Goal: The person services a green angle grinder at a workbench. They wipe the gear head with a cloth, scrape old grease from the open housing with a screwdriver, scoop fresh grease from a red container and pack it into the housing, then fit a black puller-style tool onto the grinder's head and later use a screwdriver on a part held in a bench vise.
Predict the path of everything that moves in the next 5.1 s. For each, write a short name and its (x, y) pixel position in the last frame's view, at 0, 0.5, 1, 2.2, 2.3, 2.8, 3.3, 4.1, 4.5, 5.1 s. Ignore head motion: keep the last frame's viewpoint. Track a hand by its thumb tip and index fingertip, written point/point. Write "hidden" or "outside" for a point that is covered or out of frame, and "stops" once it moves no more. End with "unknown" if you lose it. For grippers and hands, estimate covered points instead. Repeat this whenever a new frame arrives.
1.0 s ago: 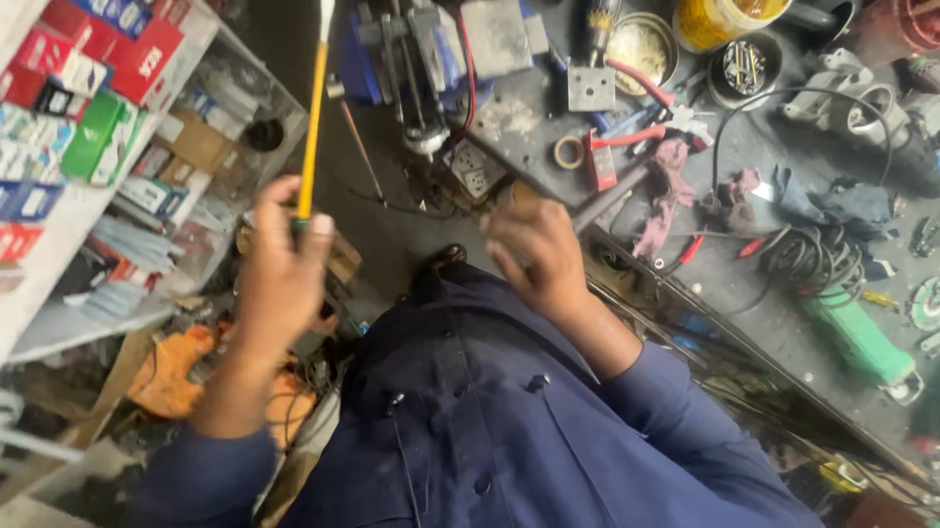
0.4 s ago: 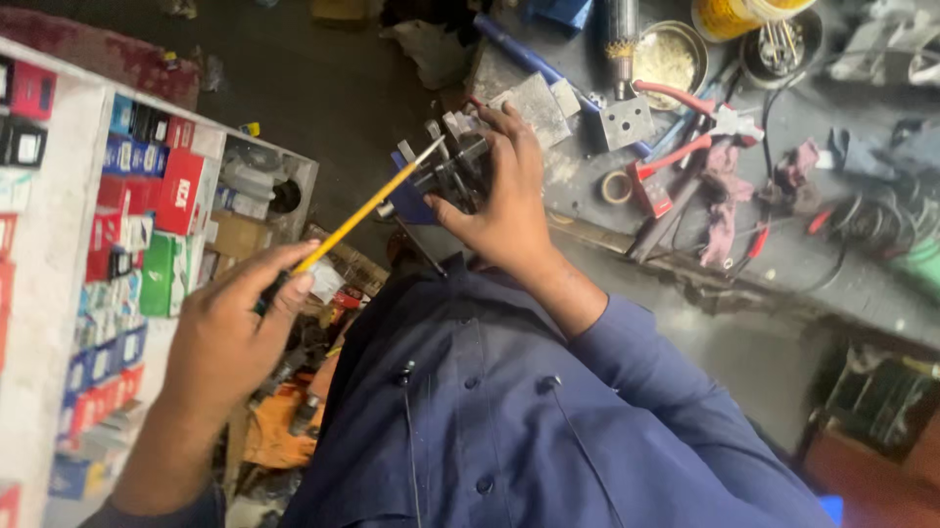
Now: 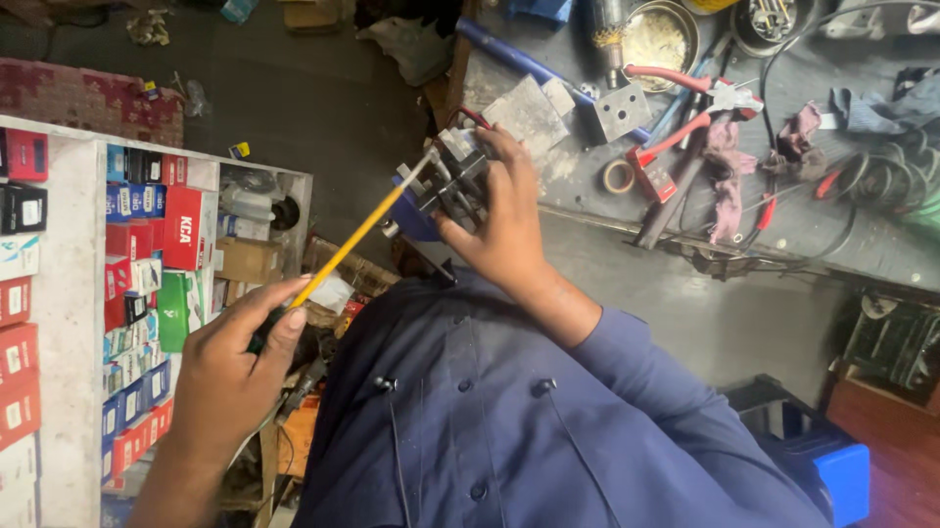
yellow screwdriver with green handle: (339, 255) (331, 260) (329, 246) (424, 98) (418, 96) (426, 107) (285, 137) (444, 279) (448, 335) (358, 237)
steel vise handle bar: (423, 255) (423, 255) (423, 255) (423, 255) (423, 255) (423, 255) (423, 255) (422, 248) (436, 283) (344, 177)
left hand: (305, 311)/(301, 277) (302, 318)/(298, 284) (258, 309)/(243, 270) (486, 28)/(476, 30) (470, 19)/(465, 33) (464, 11)/(460, 36) (264, 4)/(259, 32) (463, 249)/(463, 250) (468, 308)/(476, 298) (339, 188)/(324, 151)
right hand: (443, 216)/(477, 153) (442, 211)/(473, 136) (438, 222)/(463, 128) (433, 228)/(461, 127) (433, 226)/(462, 126) (440, 233)/(501, 129) (445, 219)/(454, 149) (481, 254)/(522, 172) (472, 259)/(501, 211) (466, 250)/(483, 205)

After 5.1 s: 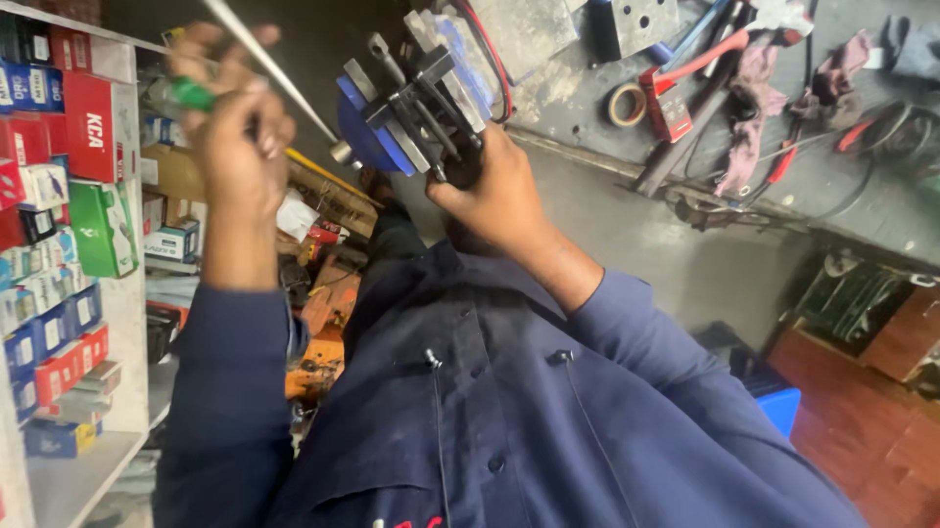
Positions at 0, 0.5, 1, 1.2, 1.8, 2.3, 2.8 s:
yellow screwdriver with green handle: (294, 155) (289, 137) (330, 198) (282, 56) (219, 100) (171, 300) (511, 202)
steel vise handle bar: (272, 70) (338, 161) (309, 109) (295, 85) (256, 96) (399, 171) hidden
left hand: (265, 87)/(239, 29) (404, 174)/(397, 158) (361, 101)/(377, 101) (281, 10)/outside (169, 42)/(156, 19) (172, 383)/(196, 293) unknown
right hand: (435, 182)/(458, 127) (431, 193)/(463, 125) (421, 200)/(468, 126) (419, 204)/(469, 134) (412, 193)/(467, 126) (431, 190)/(475, 118) (426, 187)/(474, 113)

